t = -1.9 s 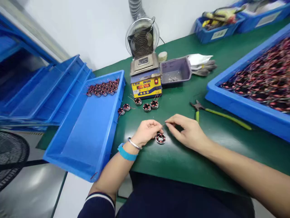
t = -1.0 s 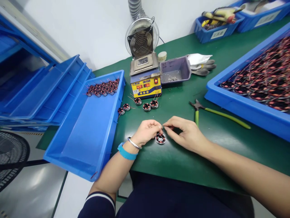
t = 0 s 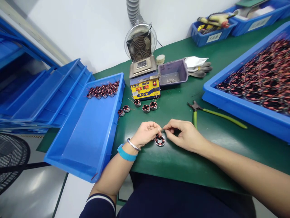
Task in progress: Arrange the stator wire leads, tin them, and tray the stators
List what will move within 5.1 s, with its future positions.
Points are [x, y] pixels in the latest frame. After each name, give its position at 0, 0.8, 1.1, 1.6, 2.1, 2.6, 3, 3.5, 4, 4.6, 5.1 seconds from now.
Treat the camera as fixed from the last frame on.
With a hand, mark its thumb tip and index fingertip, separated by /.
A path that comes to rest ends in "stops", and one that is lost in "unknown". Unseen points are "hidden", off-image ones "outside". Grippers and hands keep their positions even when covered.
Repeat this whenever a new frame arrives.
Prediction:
left hand: [164, 128]/[160, 131] [165, 129]/[161, 131] [166, 129]/[160, 131] [164, 130]/[160, 132] [162, 130]/[159, 132] [163, 132]/[159, 133] [163, 132]/[160, 134] [162, 132]/[160, 134] [163, 134]/[160, 135] [163, 136]/[160, 136] [143, 111]/[141, 117]
right hand: [167, 129]/[164, 132] [165, 129]/[161, 131] [165, 130]/[163, 133] [164, 132]/[163, 132] [166, 131]/[161, 132] [161, 133]/[162, 135] [161, 130]/[163, 136] [165, 132]/[163, 133] [160, 133]/[165, 139] [166, 126]/[170, 132] [156, 141]/[158, 137]

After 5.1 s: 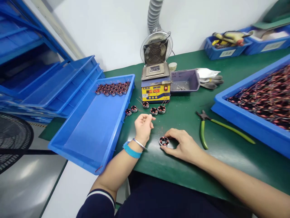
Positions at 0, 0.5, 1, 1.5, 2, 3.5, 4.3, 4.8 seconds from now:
copper-wound stator with wire leads: [164, 142] [170, 118] [158, 51] [157, 51] [156, 50] [165, 50] hidden hidden
copper-wound stator with wire leads: [128, 112] [128, 112] hidden hidden hidden hidden [161, 134] [161, 134]
left hand: [153, 113]/[150, 118] [149, 112]/[146, 114] [144, 114]/[138, 108] [145, 115]/[135, 107] [145, 115]/[135, 107] [150, 113]/[144, 108] [172, 141]/[164, 132] [172, 140]/[163, 132]
right hand: [162, 143]/[164, 140] [165, 122]/[168, 116] [157, 45]/[161, 56] unknown

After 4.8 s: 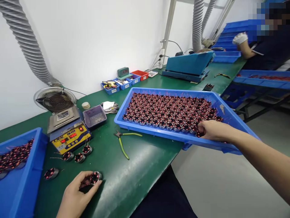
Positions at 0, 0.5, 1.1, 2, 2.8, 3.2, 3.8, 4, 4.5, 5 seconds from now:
copper-wound stator with wire leads: [94, 178] [87, 184] [95, 189] [94, 189] [93, 187] [92, 189] [94, 188] stops
left hand: [100, 179]/[94, 175] [82, 187]/[79, 187] [71, 166]/[72, 176] [95, 178]/[92, 179] [93, 172]/[91, 175] [94, 173]/[91, 174] [95, 173]/[94, 168] [96, 172]/[93, 171] [95, 170]/[94, 172] [95, 170]/[94, 174]

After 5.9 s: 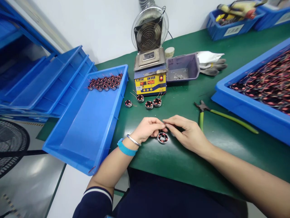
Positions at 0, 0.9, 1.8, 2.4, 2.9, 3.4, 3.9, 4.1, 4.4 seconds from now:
right hand: [167, 123]/[161, 123] [169, 123]/[168, 127] [170, 126]/[166, 127] [170, 127]/[166, 127] [169, 126]/[168, 129] [168, 127]/[168, 130] [171, 129]/[167, 128] [170, 128]/[166, 129] [165, 127]/[168, 132]

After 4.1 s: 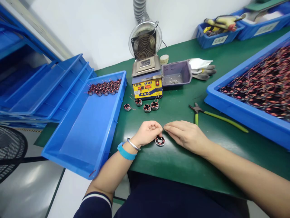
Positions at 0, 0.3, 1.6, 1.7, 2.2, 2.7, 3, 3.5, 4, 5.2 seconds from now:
copper-wound stator with wire leads: [159, 140] [160, 141] [159, 143] [160, 142] [161, 139] [162, 136] [161, 140] [161, 103] [142, 43] [149, 42]
left hand: [167, 128]/[161, 130] [167, 130]/[162, 131] [168, 132]/[162, 133] [167, 132]/[162, 133] [166, 126]/[160, 129] [141, 111]/[139, 112] [164, 127]/[159, 128] [149, 115]/[147, 118] [139, 114]/[130, 106] [138, 113]/[130, 106]
right hand: [167, 130]/[163, 131] [163, 129]/[166, 134] [165, 131]/[167, 136] [166, 133]/[165, 133] [166, 133]/[168, 130] [161, 139]/[161, 133] [159, 146]/[160, 139] [156, 108]/[158, 102] [138, 46]/[145, 51] [143, 37]/[143, 44]

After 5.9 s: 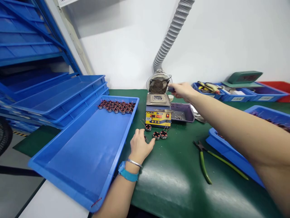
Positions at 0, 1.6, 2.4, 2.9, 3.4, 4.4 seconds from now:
copper-wound stator with wire leads: [171, 89] outside hidden hidden hidden hidden
copper-wound stator with wire leads: [145, 139] [155, 158] [160, 161] [163, 163] [165, 164] [164, 165]
left hand: [153, 138]/[146, 131] [169, 162]/[158, 156] unknown
right hand: [167, 85]/[170, 89] outside outside [170, 165]/[169, 162] [169, 157]/[167, 150] [171, 156]/[165, 147]

